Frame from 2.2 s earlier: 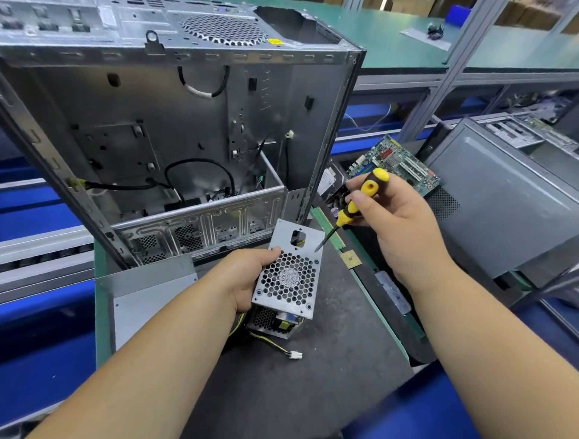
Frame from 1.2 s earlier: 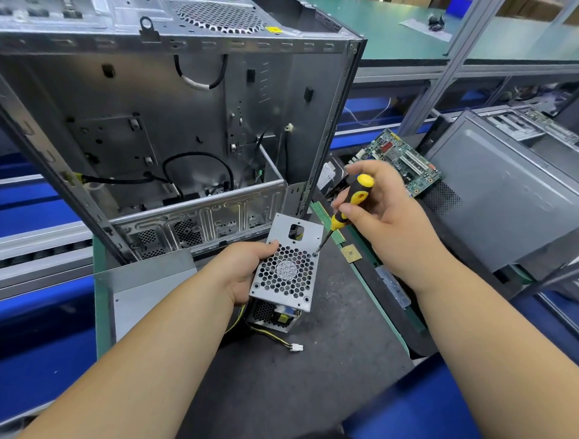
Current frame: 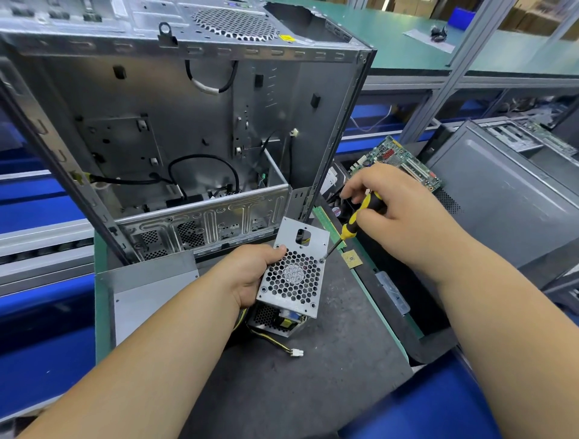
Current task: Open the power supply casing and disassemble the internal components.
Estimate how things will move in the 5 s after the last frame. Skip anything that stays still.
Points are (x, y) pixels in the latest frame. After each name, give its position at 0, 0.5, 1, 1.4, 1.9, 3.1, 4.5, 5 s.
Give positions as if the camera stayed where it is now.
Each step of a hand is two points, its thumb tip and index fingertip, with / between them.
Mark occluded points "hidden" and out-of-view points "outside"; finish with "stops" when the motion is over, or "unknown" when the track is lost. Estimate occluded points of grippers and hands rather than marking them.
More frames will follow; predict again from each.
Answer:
grey metal power supply unit: (291, 280) (294, 280) (292, 280) (292, 280) (291, 281) (304, 295) (315, 285) (317, 282)
yellow and black screwdriver: (351, 227) (354, 229) (350, 226) (351, 225) (342, 218) (349, 228) (382, 219) (427, 195)
left hand: (284, 253)/(294, 260) (288, 255)/(296, 264) (286, 255)/(293, 263) (285, 255)/(292, 262) (285, 255)/(291, 260) (327, 258)/(319, 258) (320, 256)/(314, 256) (319, 249)/(310, 249)
right hand: (360, 210)/(345, 200) (348, 205)/(348, 206) (359, 217)/(345, 198) (344, 189)/(357, 195) (347, 205)/(339, 191) (334, 210)/(338, 201) (334, 194)/(327, 183) (388, 171)/(385, 155)

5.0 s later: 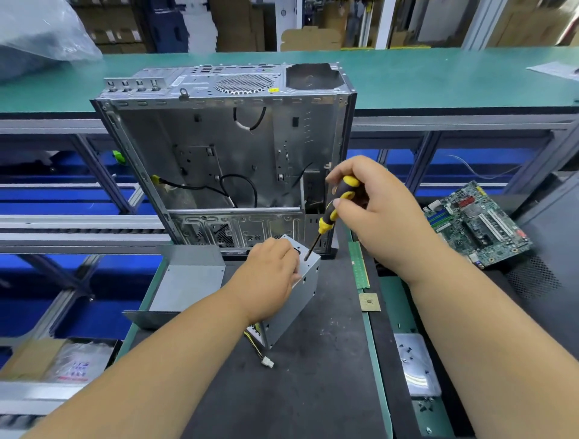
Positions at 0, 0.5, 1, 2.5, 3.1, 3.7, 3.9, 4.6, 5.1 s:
grey metal power supply unit: (292, 300) (301, 301) (293, 293) (291, 286) (299, 294) (291, 312) (277, 324) (264, 316) (251, 316)
yellow and black screwdriver: (328, 218) (386, 233) (453, 270) (472, 354) (462, 341) (453, 329) stops
left hand: (300, 269)/(294, 267) (316, 259)/(297, 278) (406, 312)/(413, 309) (344, 276)/(342, 257) (297, 307)/(272, 268) (273, 335)/(293, 279) (279, 353)/(290, 288) (239, 286)/(248, 287) (221, 270)/(233, 261)
right hand: (341, 199)/(329, 183) (387, 217)/(395, 207) (450, 275)/(449, 275) (436, 309)/(442, 299) (378, 273)/(376, 268) (346, 285)/(340, 277) (304, 313)/(306, 289) (308, 315)/(307, 301) (303, 327)/(300, 314)

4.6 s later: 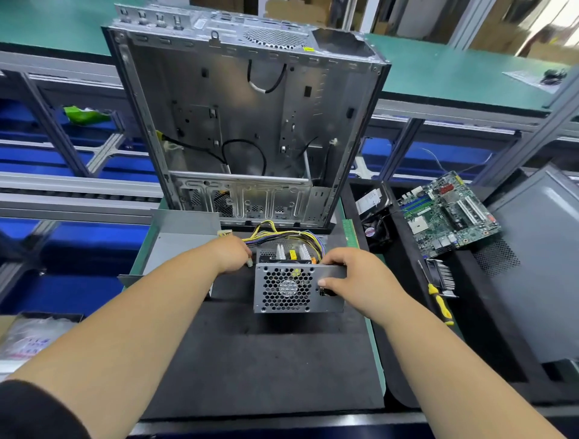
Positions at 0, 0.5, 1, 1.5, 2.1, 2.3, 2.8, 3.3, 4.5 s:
grey metal power supply unit: (291, 276) (281, 275) (282, 296) (300, 295) (300, 295) (300, 295) (300, 295) (300, 295) (321, 292)
small black cooling fan with cable: hidden (280, 277) (276, 299) (285, 298) (280, 295) (283, 294) (281, 280) (295, 256) (295, 256)
left hand: (242, 254)/(249, 256) (225, 238)/(235, 230) (242, 262)/(248, 268) (279, 292)/(281, 289) (262, 290)/(261, 292) (266, 286)/(266, 289) (274, 252)/(273, 255) (311, 285)/(289, 214) (307, 273)/(283, 223)
right hand: (319, 281)/(319, 267) (312, 292)/(310, 280) (306, 317)/(312, 309) (294, 290)/(292, 294) (297, 287)/(291, 289) (299, 286)/(296, 288) (295, 279)/(300, 263) (310, 254)/(312, 249) (325, 315)/(321, 311)

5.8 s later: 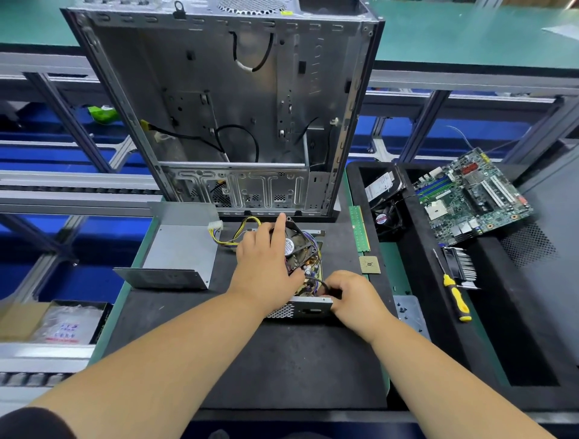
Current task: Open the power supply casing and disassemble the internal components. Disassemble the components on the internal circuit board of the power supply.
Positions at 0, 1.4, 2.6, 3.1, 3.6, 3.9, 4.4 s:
grey metal power supply unit: (306, 282) (305, 282) (272, 282) stops
small black cooling fan with cable: (289, 246) (289, 246) (290, 245) (213, 215) (146, 231) (159, 238) (166, 252)
left hand: (300, 264)/(279, 213) (299, 263)/(278, 212) (305, 260)/(276, 211) (243, 221)/(191, 189) (175, 233)/(139, 224) (186, 245)/(148, 236) (180, 237)/(152, 233)
right hand: (325, 301)/(321, 300) (321, 297)/(320, 298) (332, 261)/(338, 262) (281, 221)/(284, 211) (203, 234)/(202, 226) (216, 245)/(215, 234) (237, 239)/(241, 226)

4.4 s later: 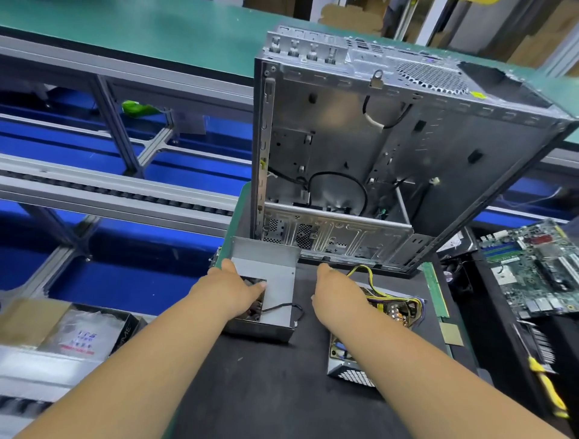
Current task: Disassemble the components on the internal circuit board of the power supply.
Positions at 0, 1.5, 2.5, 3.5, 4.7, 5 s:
grey metal power supply unit: (353, 353) (353, 353) (395, 348) (397, 363) stops
yellow and black screwdriver: (542, 377) (541, 373) (485, 373) (464, 360) (463, 353) (463, 352)
left hand: (264, 281)/(227, 269) (465, 356)/(477, 356) (425, 350)/(416, 329) (423, 354)/(418, 352) (418, 350)/(413, 347) (419, 349)/(411, 343)
right hand: (322, 290)/(324, 275) (529, 384)/(551, 382) (484, 360)/(497, 367) (456, 359)/(465, 353) (457, 354)/(462, 347) (441, 347)/(461, 346)

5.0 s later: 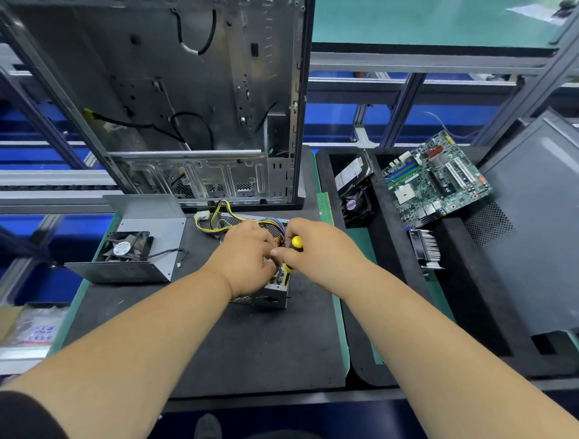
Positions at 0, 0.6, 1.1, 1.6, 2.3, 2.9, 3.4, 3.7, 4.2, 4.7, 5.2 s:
yellow and black screwdriver: (294, 250) (289, 244) (292, 250) (289, 262) (291, 254) (294, 251) (291, 252) (294, 251) (292, 259) (294, 254) (293, 251)
right hand: (272, 249)/(291, 244) (279, 243)/(285, 240) (280, 240)/(291, 238) (276, 239)/(299, 241) (275, 238)/(296, 243) (278, 245)/(293, 246) (282, 244)/(294, 237) (282, 243)/(291, 236) (278, 241)/(293, 247) (282, 252)/(290, 249) (286, 251)/(287, 242)

